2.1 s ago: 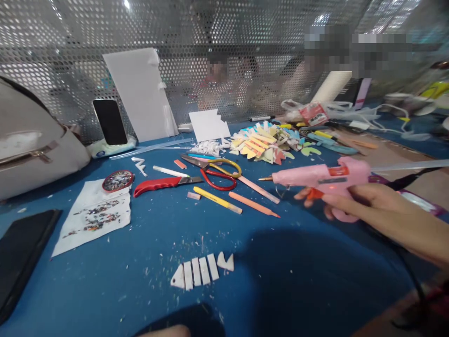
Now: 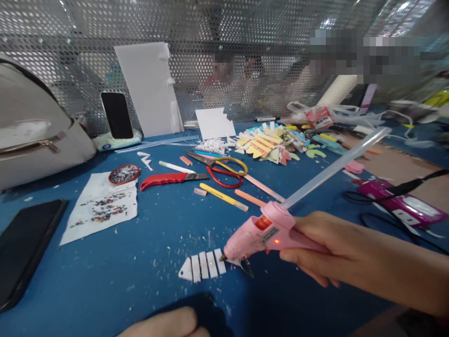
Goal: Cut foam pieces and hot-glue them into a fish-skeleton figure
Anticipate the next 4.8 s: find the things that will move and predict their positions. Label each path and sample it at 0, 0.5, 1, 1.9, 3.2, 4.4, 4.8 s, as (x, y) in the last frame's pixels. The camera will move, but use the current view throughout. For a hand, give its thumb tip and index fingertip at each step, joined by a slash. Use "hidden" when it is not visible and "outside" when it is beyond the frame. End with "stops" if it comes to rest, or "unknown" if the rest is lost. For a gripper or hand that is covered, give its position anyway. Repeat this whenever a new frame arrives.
pink hot glue gun: (265, 232) (268, 231) (262, 228) (269, 239) (270, 237) (275, 237) (282, 242)
right hand: (274, 251)/(298, 267) (279, 250)/(309, 271) (270, 246)/(290, 259) (276, 253)/(302, 270) (276, 256)/(307, 270) (285, 265)/(300, 272) (294, 282)/(309, 285)

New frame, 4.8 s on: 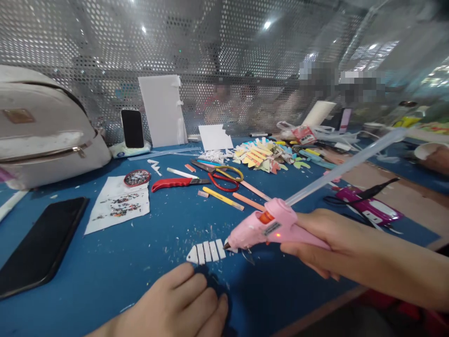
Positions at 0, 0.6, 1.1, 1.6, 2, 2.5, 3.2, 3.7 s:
pink hot glue gun: (268, 226) (269, 228) (258, 221) (256, 214) (262, 218) (259, 223) (306, 175) hidden
left hand: (233, 329)/(227, 299) outside/(225, 315) (226, 318)/(225, 309) (219, 299)/(222, 298) (222, 297)/(225, 296) (223, 309)/(224, 305) (234, 334)/(225, 305) (233, 330)/(226, 307)
right hand: (275, 248)/(288, 257) (274, 249)/(305, 269) (263, 243)/(281, 253) (258, 228)/(280, 243) (265, 232)/(283, 246) (262, 238)/(283, 253) (299, 186)/(304, 193) unknown

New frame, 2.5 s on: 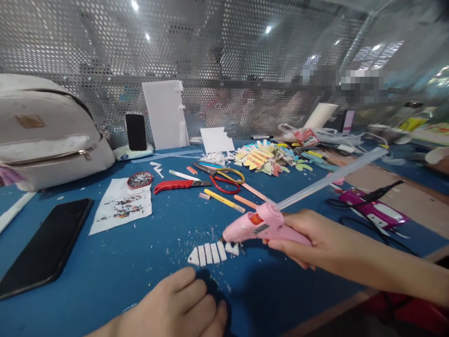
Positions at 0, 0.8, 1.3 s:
pink hot glue gun: (260, 225) (307, 177) hidden
left hand: (223, 310)/(224, 307) (234, 335)/(226, 307) (232, 331)/(226, 309)
right hand: (262, 240)/(284, 256) (300, 189)/(305, 196) unknown

